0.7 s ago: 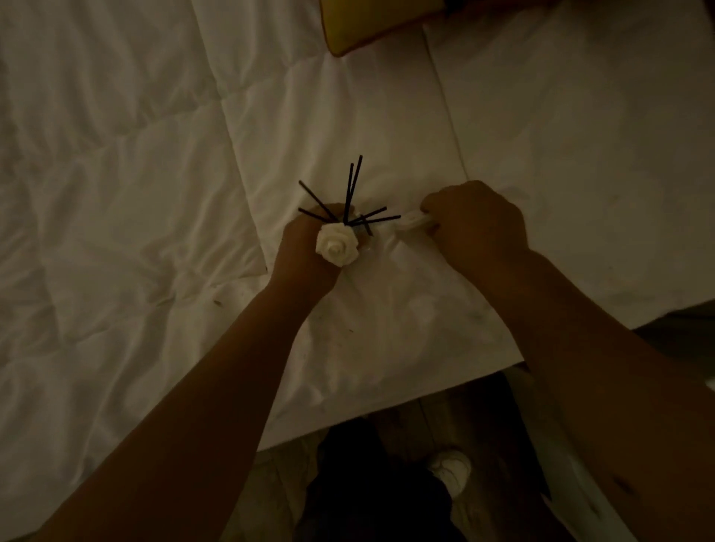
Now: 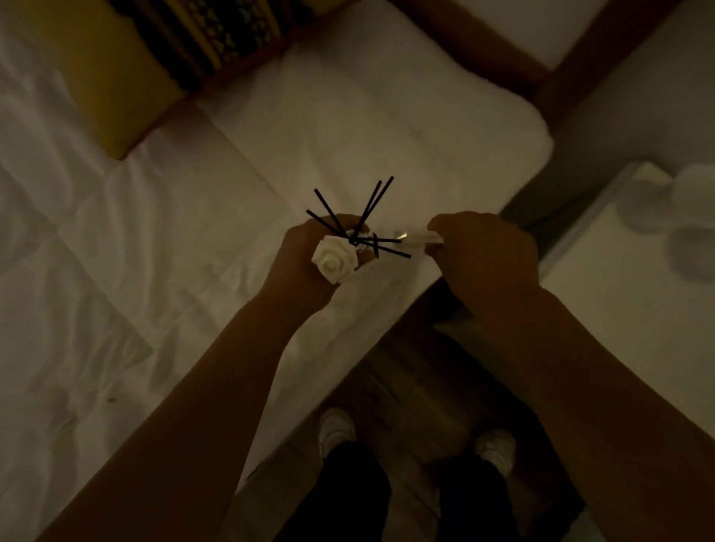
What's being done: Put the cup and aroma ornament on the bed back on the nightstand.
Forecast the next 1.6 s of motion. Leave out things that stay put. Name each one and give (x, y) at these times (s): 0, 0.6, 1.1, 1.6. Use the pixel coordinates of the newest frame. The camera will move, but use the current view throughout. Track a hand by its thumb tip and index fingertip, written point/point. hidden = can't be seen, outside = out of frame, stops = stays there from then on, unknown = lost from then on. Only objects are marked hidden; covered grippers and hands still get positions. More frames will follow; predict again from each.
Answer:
reed diffuser with white rose and black sticks: (351, 245) outside outside outside
small white translucent ornament: (420, 239) outside outside outside
left hand: (366, 253)/(362, 229) outside outside outside
right hand: (437, 235)/(442, 247) outside outside outside

